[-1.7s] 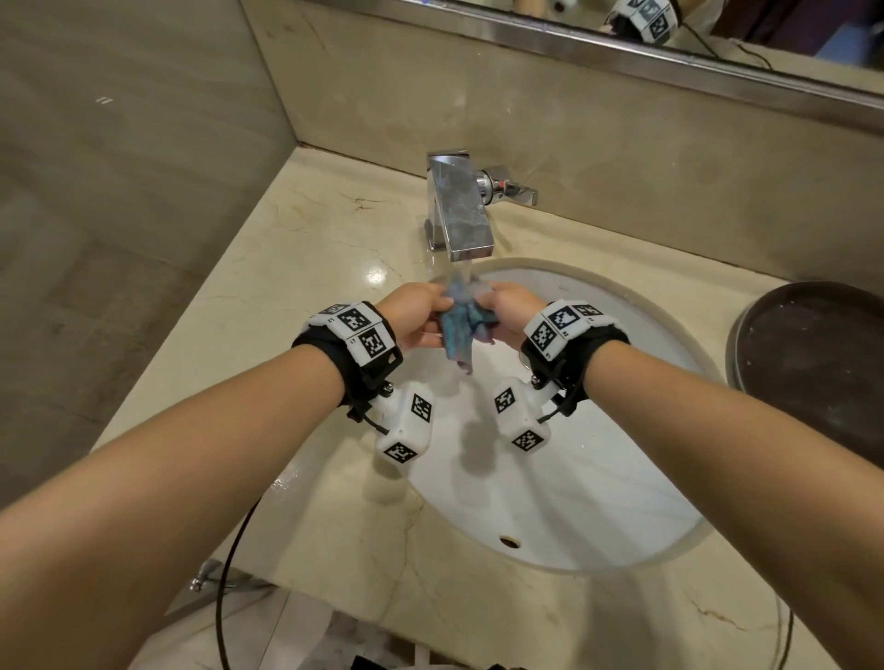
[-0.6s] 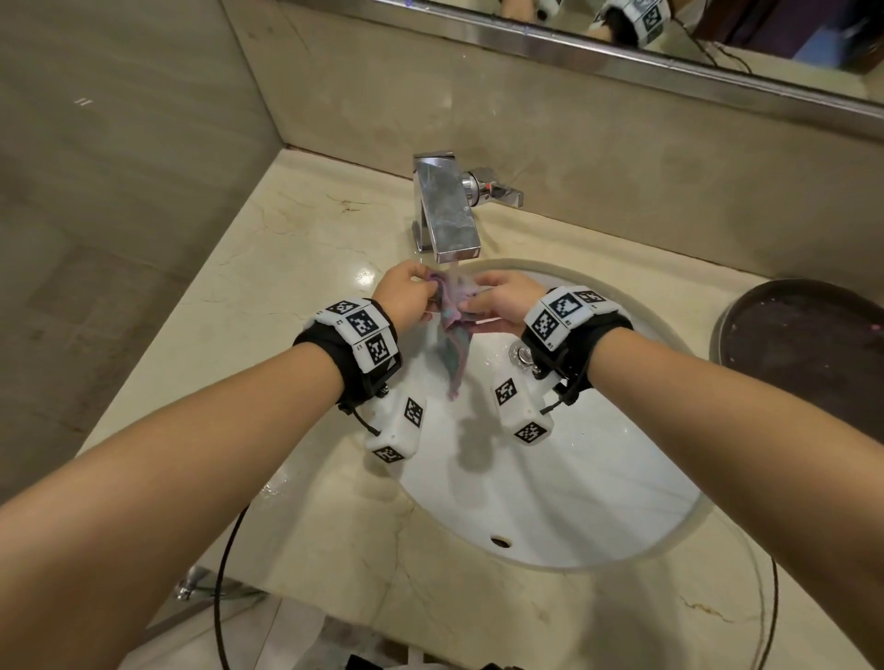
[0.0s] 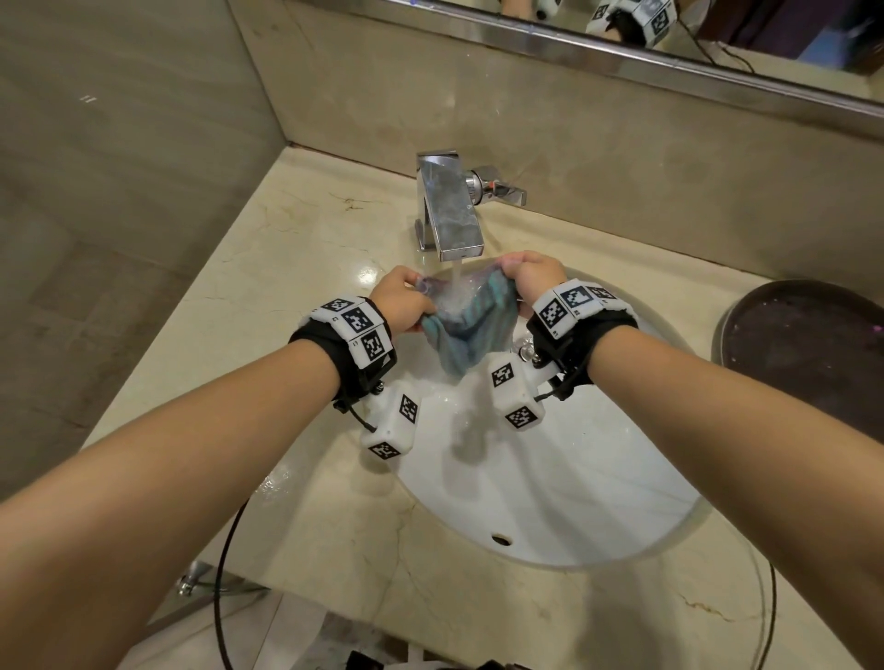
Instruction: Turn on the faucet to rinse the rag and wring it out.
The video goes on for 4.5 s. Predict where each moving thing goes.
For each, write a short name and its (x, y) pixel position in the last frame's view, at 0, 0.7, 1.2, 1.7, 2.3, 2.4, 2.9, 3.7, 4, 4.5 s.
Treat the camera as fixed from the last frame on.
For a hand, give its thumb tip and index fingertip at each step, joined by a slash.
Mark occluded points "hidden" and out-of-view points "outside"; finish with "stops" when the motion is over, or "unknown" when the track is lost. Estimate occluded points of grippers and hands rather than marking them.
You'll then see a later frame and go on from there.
blue and pink striped rag: (467, 315) (451, 334) (446, 338) (462, 326) (479, 326) (474, 329) (475, 327) (477, 310) (470, 322) (459, 327)
left hand: (431, 308)/(429, 288) (468, 298)/(459, 286) (456, 311)/(461, 299) (426, 306)/(435, 272) (442, 282)/(449, 288) (445, 276)/(448, 281) (450, 307)/(438, 290) (435, 322)/(439, 319) (451, 301)/(452, 298) (457, 306)/(460, 293)
right hand: (496, 270)/(489, 267) (471, 300)/(473, 270) (474, 278)/(463, 275) (487, 305)/(491, 304) (462, 262)/(477, 287) (456, 293)/(469, 298) (488, 313)/(488, 306) (484, 289)/(473, 281) (490, 299)/(500, 270) (475, 316)/(471, 313)

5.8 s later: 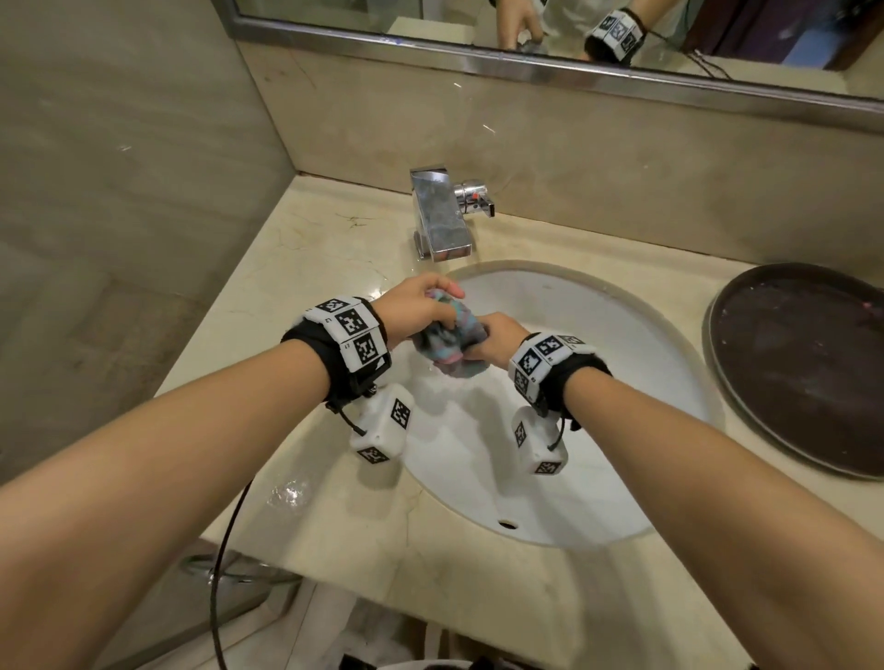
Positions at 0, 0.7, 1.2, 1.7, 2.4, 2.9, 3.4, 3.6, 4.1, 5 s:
blue and pink striped rag: (452, 334) (477, 304) (505, 334) (507, 329) (519, 286) (521, 239) (527, 184) (540, 226) (548, 229) (571, 201)
left hand: (455, 319)/(463, 298) (501, 340)/(501, 315) (512, 370)/(512, 354) (488, 331)/(488, 335) (523, 316)/(528, 304) (512, 245)/(510, 206) (530, 189)/(525, 203) (563, 209)/(553, 232) (545, 216)/(541, 186) (607, 184)/(600, 215)
right hand: (460, 356)/(458, 343) (493, 299)/(484, 283) (516, 337)/(488, 294) (521, 332)/(530, 340) (536, 317)/(525, 255) (527, 273)/(542, 279) (543, 217)/(538, 126) (565, 243)/(561, 194) (543, 256)/(560, 262) (599, 199)/(594, 184)

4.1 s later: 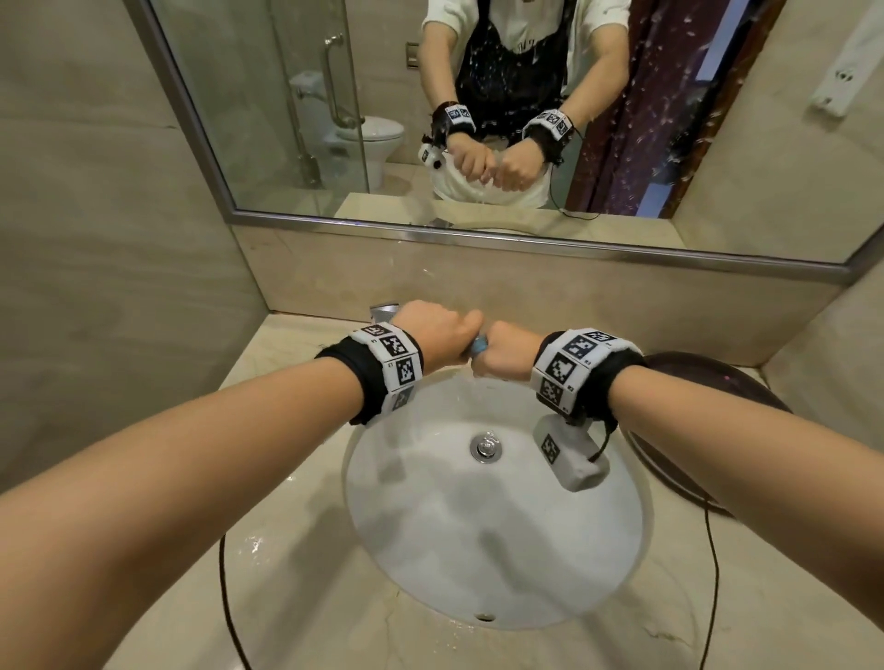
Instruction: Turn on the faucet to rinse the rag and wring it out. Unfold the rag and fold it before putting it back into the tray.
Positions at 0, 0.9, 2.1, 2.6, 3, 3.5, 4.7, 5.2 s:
blue and pink striped rag: (478, 345) (489, 327) (490, 327) (486, 332) (475, 332) (385, 326) (231, 387) (201, 368)
left hand: (474, 336)/(469, 316) (509, 315)/(508, 335) (479, 321)/(470, 307) (460, 325)/(458, 317) (462, 335)/(458, 310) (367, 321)/(376, 302) (201, 369)/(195, 366) (156, 341)/(162, 356)
right hand: (478, 365)/(489, 368) (507, 324)/(503, 314) (483, 359)/(501, 349) (478, 337)/(490, 349) (467, 343)/(485, 333) (387, 348)/(394, 313) (229, 321)/(226, 347) (257, 303)/(256, 330)

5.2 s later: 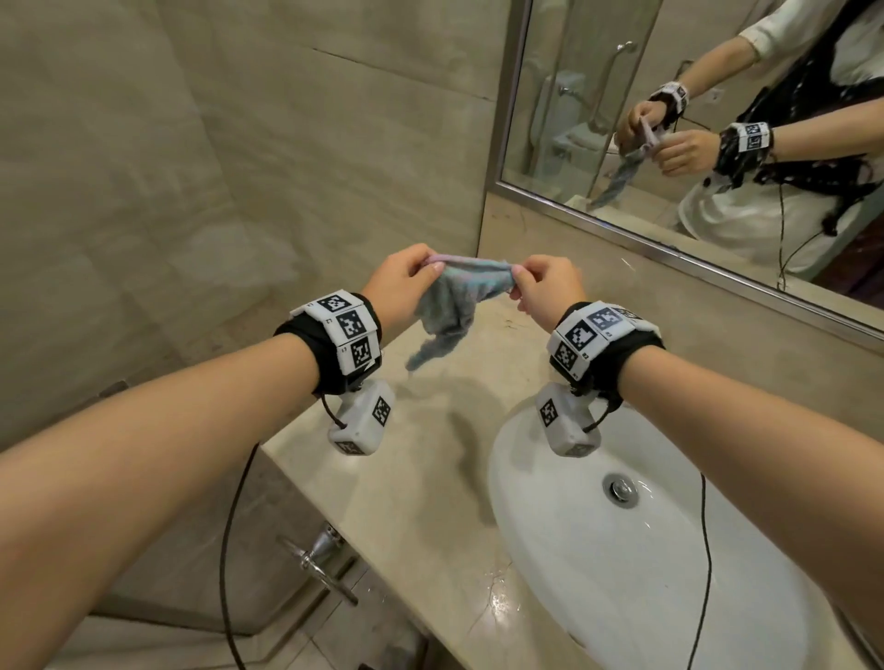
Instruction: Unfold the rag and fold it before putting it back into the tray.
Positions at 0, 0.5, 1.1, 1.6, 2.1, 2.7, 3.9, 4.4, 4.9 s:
blue and pink striped rag: (456, 297) (463, 316) (473, 303) (476, 329) (458, 353) (443, 362) (439, 410) (437, 412) (408, 406)
left hand: (439, 263)/(442, 276) (438, 310)/(432, 305) (439, 280)/(432, 274) (452, 306)/(429, 287) (403, 313)/(405, 307) (379, 360)/(380, 354) (369, 381)/(376, 379) (377, 382)/(374, 375) (362, 404)/(368, 400)
right hand: (515, 263)/(505, 284) (493, 241)/(501, 260) (502, 272)/(504, 283) (512, 284)/(532, 279) (525, 306)/(515, 295) (513, 343)/(516, 336) (504, 377)/(504, 375) (494, 415)/(505, 424) (426, 382)/(434, 379)

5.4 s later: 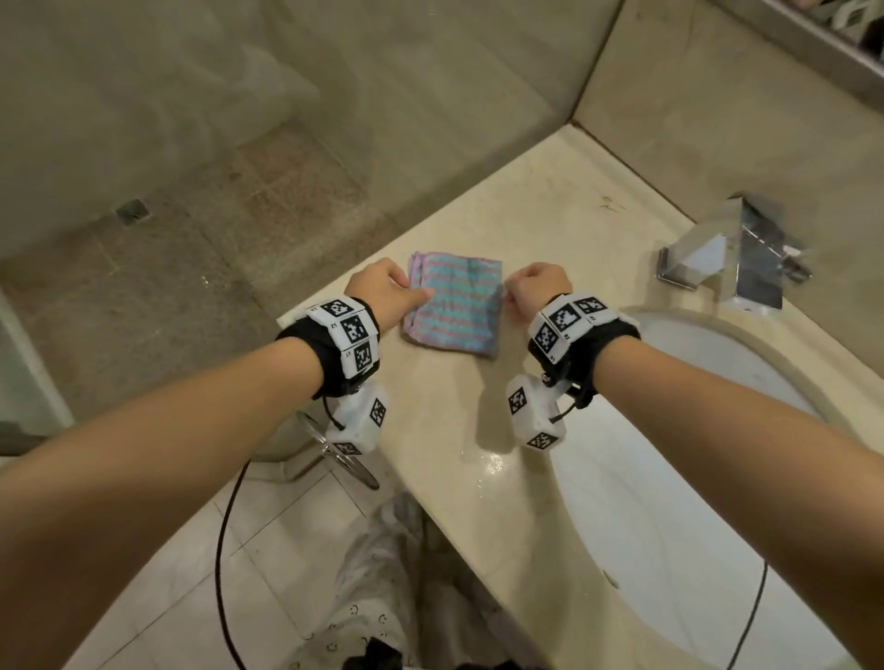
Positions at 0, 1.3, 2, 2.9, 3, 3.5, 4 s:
blue and pink striped rag: (454, 303) (453, 304) (454, 301) (719, 227) (817, 246) outside outside
left hand: (428, 292)/(411, 291) (443, 333)/(440, 276) (423, 326)/(435, 289) (704, 169)/(690, 254) (808, 192)/(803, 270) outside outside
right hand: (506, 283)/(501, 288) (462, 335)/(475, 269) (481, 296)/(506, 293) (751, 191)/(800, 163) (864, 211)/outside outside outside

